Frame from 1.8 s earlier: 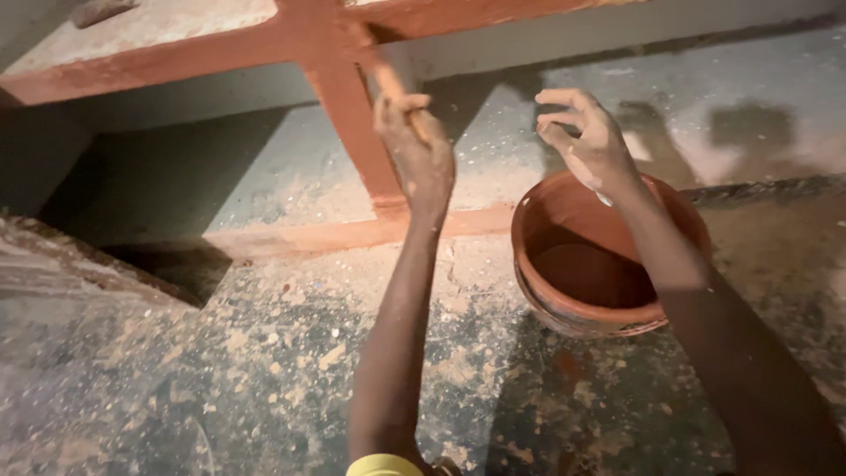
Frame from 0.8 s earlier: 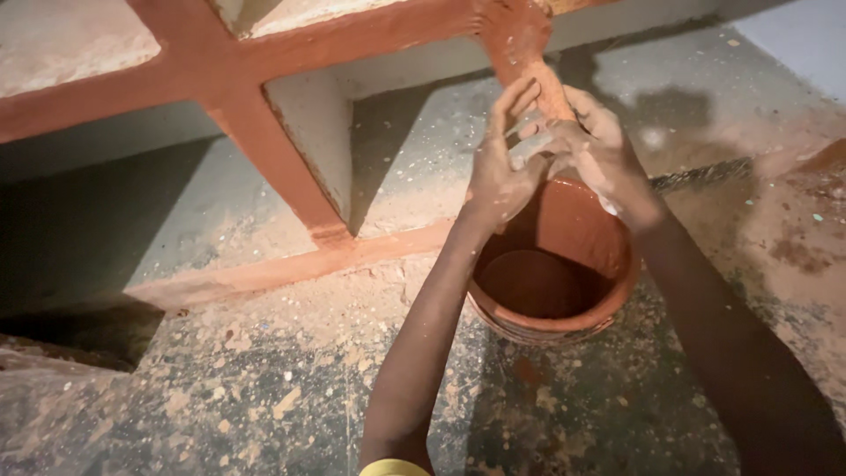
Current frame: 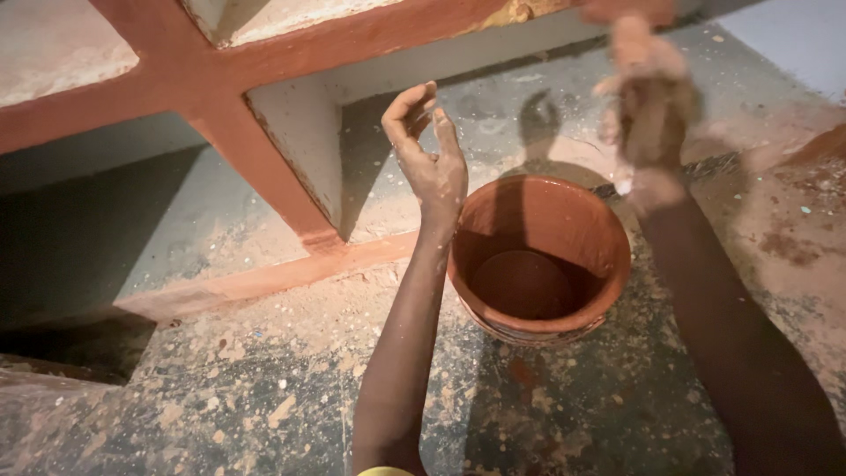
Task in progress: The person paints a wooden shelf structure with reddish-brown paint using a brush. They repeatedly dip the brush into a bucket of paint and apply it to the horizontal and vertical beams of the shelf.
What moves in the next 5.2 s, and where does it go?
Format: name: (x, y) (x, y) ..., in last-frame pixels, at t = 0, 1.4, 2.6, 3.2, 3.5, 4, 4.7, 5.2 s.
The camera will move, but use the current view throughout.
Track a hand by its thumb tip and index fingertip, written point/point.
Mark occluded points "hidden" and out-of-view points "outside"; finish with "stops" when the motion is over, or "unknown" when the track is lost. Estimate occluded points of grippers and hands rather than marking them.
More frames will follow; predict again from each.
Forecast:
paint-covered paintbrush: (631, 29) (619, 39) (639, 39) (574, 80) (573, 80) (544, 95) (553, 86) (672, 60)
left hand: (441, 115)/(419, 90) (437, 115)/(414, 100) (444, 119)/(423, 102) (457, 128)/(439, 111) stops
right hand: (661, 56)/(619, 53) (625, 64)/(602, 81) (658, 52)/(630, 63) (584, 115)/(581, 101) (608, 109)/(589, 100) (570, 122)/(567, 103) (590, 130)/(579, 101) (662, 78)/(642, 81)

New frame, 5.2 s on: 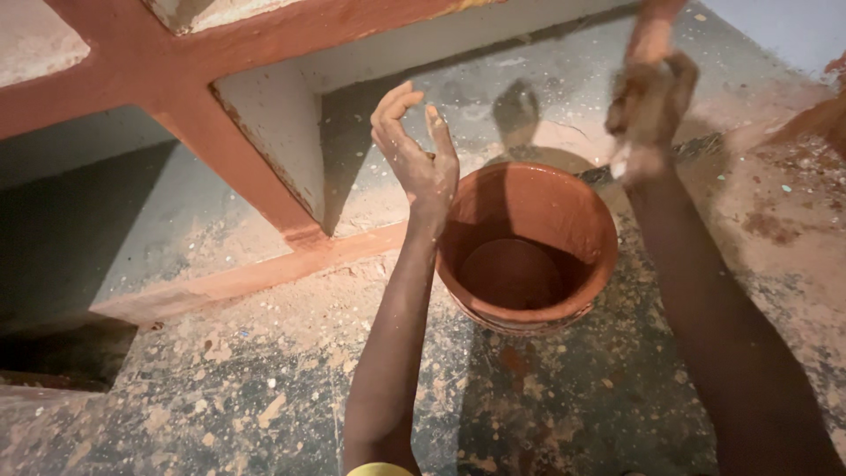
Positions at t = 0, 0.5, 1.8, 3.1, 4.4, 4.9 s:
paint-covered paintbrush: (652, 37) (428, 88) (229, 125) (180, 132) (423, 68) (509, 36)
left hand: (434, 113)/(417, 99) (419, 117)/(388, 104) (259, 179)/(224, 126) (251, 166)/(270, 159) (454, 121)/(457, 106) (550, 101)/(492, 55)
right hand: (643, 56)/(623, 60) (481, 124)/(467, 94) (355, 142)/(333, 136) (370, 148)/(366, 150) (547, 105)/(530, 91) (544, 108)/(517, 54)

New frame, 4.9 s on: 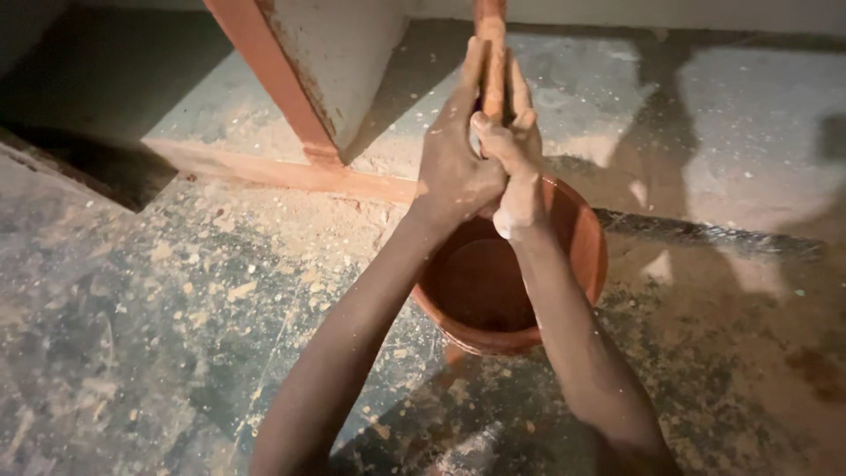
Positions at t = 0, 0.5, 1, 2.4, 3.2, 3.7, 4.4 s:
paint-covered paintbrush: (492, 34) (521, 46) (397, 59) (535, 209) (504, 259) (574, 214) (531, 131)
left hand: (514, 124)/(470, 48) (520, 138)/(497, 58) (443, 151)/(418, 92) (463, 144)/(476, 150) (448, 151)/(451, 136) (429, 125)/(432, 110) (395, 97)/(392, 84)
right hand: (486, 130)/(511, 58) (491, 146)/(529, 74) (421, 167)/(439, 79) (564, 229)/(546, 196) (547, 239)/(547, 236) (664, 204)/(626, 196) (604, 142)/(573, 122)

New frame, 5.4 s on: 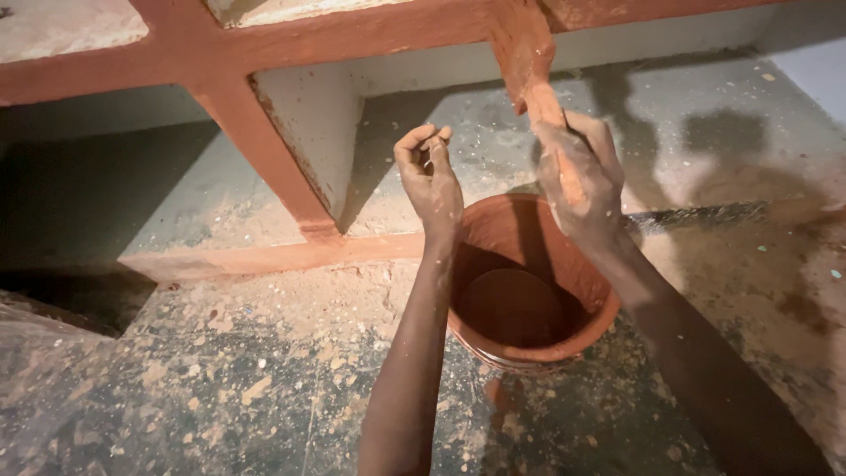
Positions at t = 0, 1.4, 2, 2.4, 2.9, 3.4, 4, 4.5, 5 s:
paint-covered paintbrush: (537, 90) (648, 70) (606, 57) (612, 70) (584, 80) (546, 85) (645, 69) (545, 90) (759, 49)
right hand: (545, 148)/(542, 122) (621, 133)/(628, 116) (640, 113)/(642, 107) (625, 123)/(630, 113) (570, 149)/(576, 128) (528, 152)/(535, 122) (622, 116)/(626, 95) (549, 147)/(549, 126) (746, 86)/(741, 82)

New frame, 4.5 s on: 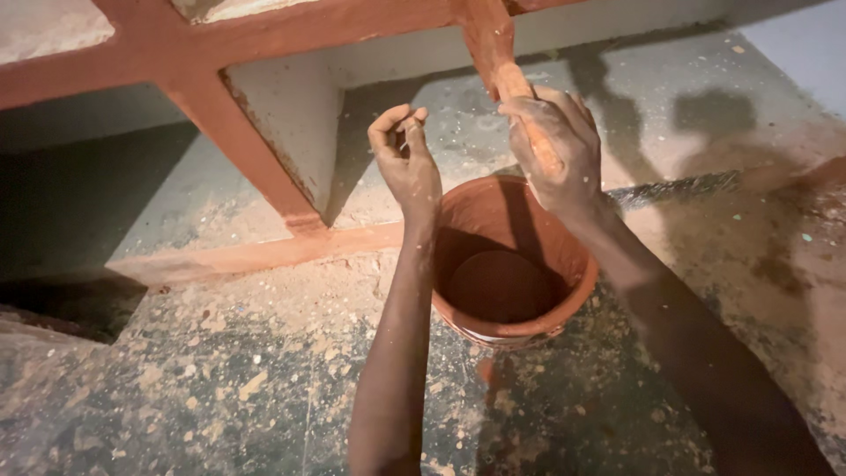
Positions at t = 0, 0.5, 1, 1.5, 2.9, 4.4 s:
paint-covered paintbrush: (505, 74) (704, 23) (530, 66) (717, 26) (522, 58) (671, 28)
left hand: (412, 122)/(405, 110) (401, 123)/(392, 110) (421, 119)/(415, 107) (411, 121)/(404, 109) (410, 122)/(402, 111) (737, 414)/(769, 403)
right hand: (514, 130)/(511, 109) (695, 60)/(691, 56) (556, 114)/(555, 104) (690, 63)/(688, 58) (527, 116)/(516, 99) (658, 70)/(661, 64)

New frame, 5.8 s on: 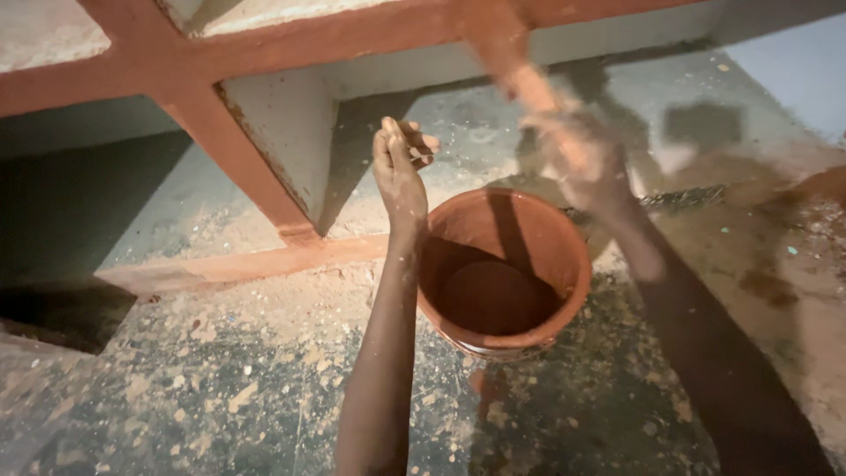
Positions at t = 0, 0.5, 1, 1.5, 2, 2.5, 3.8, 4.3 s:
paint-covered paintbrush: (521, 77) (630, 69) (700, 48) (553, 104) (509, 281) (539, 232) hidden outside
left hand: (387, 128)/(414, 130) (392, 124)/(416, 127) (407, 126)/(429, 133) (401, 131)/(420, 137) (461, 193)/(455, 193) (444, 164)/(440, 157) unknown
right hand: (544, 141)/(540, 123) (622, 121)/(621, 105) (691, 96)/(695, 83) (569, 137)/(568, 130) (511, 269)/(508, 276) (584, 227)/(565, 222) unknown

